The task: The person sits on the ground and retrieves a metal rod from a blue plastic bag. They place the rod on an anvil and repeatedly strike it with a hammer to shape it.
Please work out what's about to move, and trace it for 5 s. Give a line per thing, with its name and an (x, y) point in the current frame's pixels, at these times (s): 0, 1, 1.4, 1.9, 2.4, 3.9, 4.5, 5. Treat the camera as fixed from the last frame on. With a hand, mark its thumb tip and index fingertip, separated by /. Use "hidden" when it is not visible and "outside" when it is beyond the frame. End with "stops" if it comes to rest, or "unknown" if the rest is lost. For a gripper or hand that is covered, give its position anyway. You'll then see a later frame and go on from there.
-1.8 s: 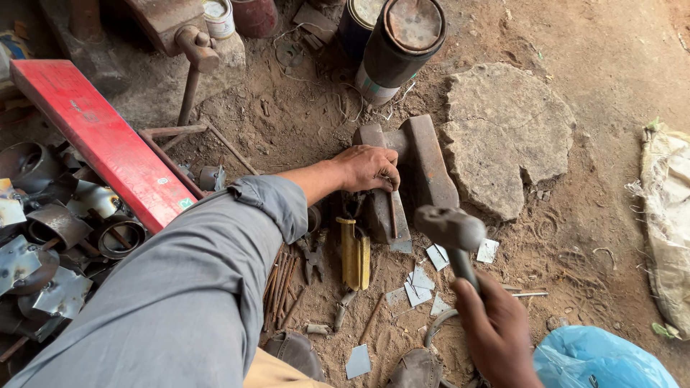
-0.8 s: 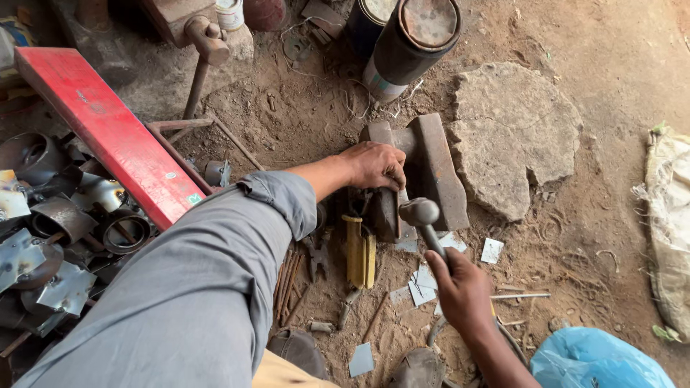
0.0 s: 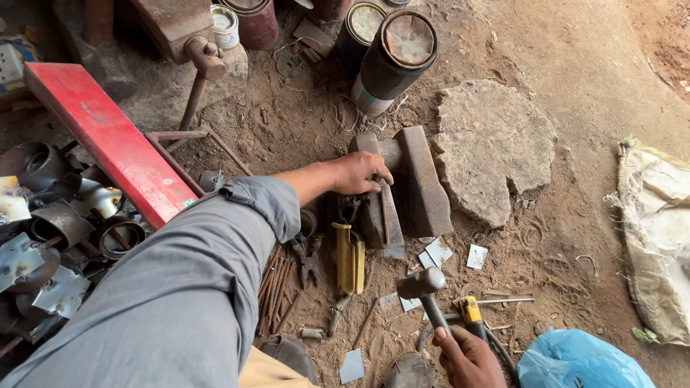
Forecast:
hammer: (426, 294) (450, 247) (424, 222) (411, 228) (453, 258) (453, 304) (448, 296) (427, 230)
left hand: (381, 192)/(393, 185) (382, 196)/(383, 194) (384, 196)/(388, 193) (382, 194)/(386, 193) (385, 195)/(389, 191) (393, 198)/(383, 188) (386, 205)/(388, 202) (388, 205)/(390, 204)
right hand: (440, 331)/(435, 346) (455, 292)/(453, 304) (426, 260)/(422, 272) (423, 265)/(420, 276) (462, 306)/(452, 314) (463, 341)/(456, 352) (459, 335)/(456, 344) (430, 265)/(429, 271)

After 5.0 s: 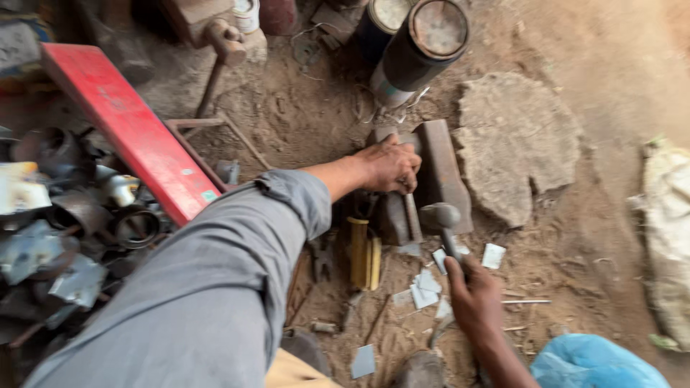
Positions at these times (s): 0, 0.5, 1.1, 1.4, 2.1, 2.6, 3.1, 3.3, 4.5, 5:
hammer: (444, 226) (505, 291) (502, 292) (495, 290) (486, 292) (483, 290) (485, 289) (484, 289) (457, 221) (432, 217)
short rusty metal rod: (410, 213) (406, 216) (375, 314) stops
left hand: (405, 200)/(408, 199) (405, 197)/(405, 199) (329, 259)/(345, 260) (293, 248)/(299, 242) (393, 198)/(398, 199) (392, 193)/(405, 184) (400, 198)/(399, 190) (395, 198)/(397, 194) (405, 200)/(408, 198) (404, 200)/(407, 197)
right hand: (447, 263)/(445, 268) (513, 341)/(498, 347) (506, 340)/(486, 344) (501, 337)/(481, 341) (492, 335)/(479, 343) (491, 334)/(476, 341) (493, 332)/(477, 339) (491, 331)/(476, 339) (452, 256)/(448, 268) (442, 257)/(438, 271)

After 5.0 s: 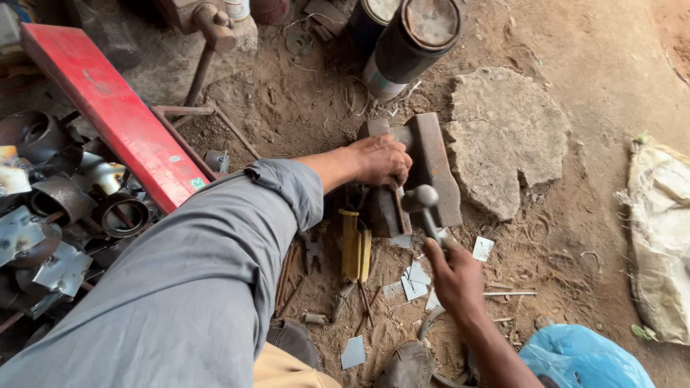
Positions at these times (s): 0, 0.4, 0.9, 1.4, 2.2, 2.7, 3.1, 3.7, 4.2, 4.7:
hammer: (423, 209) (440, 232) (431, 221) (418, 219) (420, 189) (463, 239) (472, 290) (480, 287) (478, 286) (475, 282)
short rusty metal rod: (397, 207) (398, 207) (398, 209) (396, 202) (397, 206) (397, 205) (396, 203) (385, 207) (379, 206) (382, 289)
left hand: (395, 192)/(398, 189) (396, 193)/(398, 188) (394, 193)/(400, 188) (395, 183)/(401, 183) (394, 184)/(399, 183) (394, 181)/(403, 178) (401, 168)/(401, 158) (389, 192)/(396, 142) (385, 184)/(386, 185) (378, 271)/(387, 259)
right hand: (432, 248)/(428, 262) (440, 264)/(438, 279) (438, 258)/(432, 264) (428, 252)/(425, 259) (430, 229)/(426, 234) (471, 282)/(462, 285) (484, 334)/(473, 336) (489, 327)/(472, 330) stops

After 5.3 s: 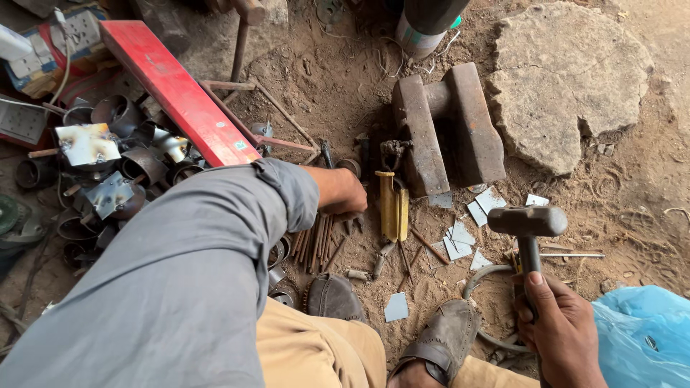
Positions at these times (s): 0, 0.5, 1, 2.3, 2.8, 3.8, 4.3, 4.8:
hammer: (527, 234) (526, 236) (527, 238) (517, 208) (472, 175) (453, 152) (506, 219) (516, 217)
short ribbed rusty metal rod: hidden hidden (413, 169) (434, 165) (434, 165) (431, 160) (432, 161) (436, 164)
left hand: (320, 211)/(330, 217) (321, 223)/(326, 224) (397, 168)/(402, 170) (427, 144)/(430, 139) (430, 143)/(434, 138) (431, 142)/(438, 137) (425, 133)/(434, 124) (438, 151)/(441, 132)
right hand: (535, 278)/(514, 282) (535, 281)/(515, 286) (535, 283)/(519, 294) (524, 253)/(510, 260) (477, 211)/(474, 217) (463, 184)/(464, 191) (512, 257)/(502, 263) (521, 253)/(508, 262)

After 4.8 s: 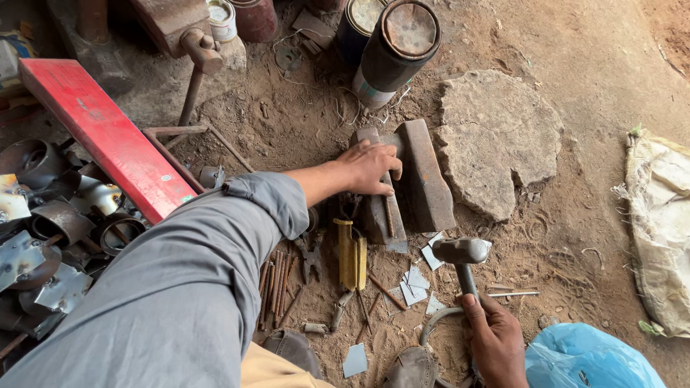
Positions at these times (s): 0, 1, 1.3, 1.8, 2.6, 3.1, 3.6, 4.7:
hammer: (461, 263) (462, 262) (462, 262) (460, 262) (414, 221) (456, 279) (460, 275) (462, 274)
left hand: (390, 198)/(392, 180) (388, 205)/(388, 197) (389, 203)/(391, 197) (385, 198)/(391, 193) (388, 198)/(389, 195) (388, 189)/(394, 186) (389, 180)/(392, 177) (382, 196)/(389, 195)
right hand: (468, 299)/(457, 306) (469, 299)/(458, 304) (469, 298)/(458, 303) (467, 298)/(456, 303) (428, 255)/(427, 260) (464, 317)/(457, 319) (468, 313)/(461, 310) (469, 311)/(461, 313)

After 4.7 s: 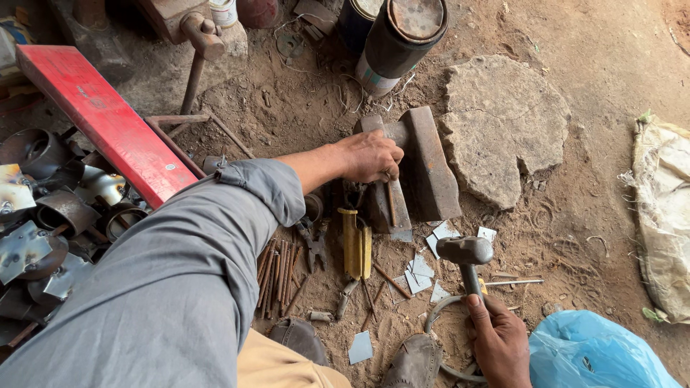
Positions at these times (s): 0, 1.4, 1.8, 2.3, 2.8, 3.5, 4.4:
hammer: (466, 262) (491, 284) (486, 282) (486, 281) (478, 278) (463, 263) (426, 197)
short ribbed rusty metal rod: (390, 200) (390, 276) stops
short rusty metal rod: hidden hidden (317, 256) (392, 195) (389, 193) (388, 199) (393, 202)
left hand: (386, 185)/(392, 183) (293, 261)/(296, 261) (321, 250)/(317, 245) (385, 183)/(388, 185) (377, 179)/(387, 172) (382, 188)/(384, 184) (385, 188)/(390, 185)
right hand: (473, 298)/(465, 299) (496, 331)/(477, 338) (490, 328)/(473, 334) (492, 325)/(474, 325) (485, 316)/(469, 320) (475, 305)/(462, 309) (430, 232)/(427, 243)

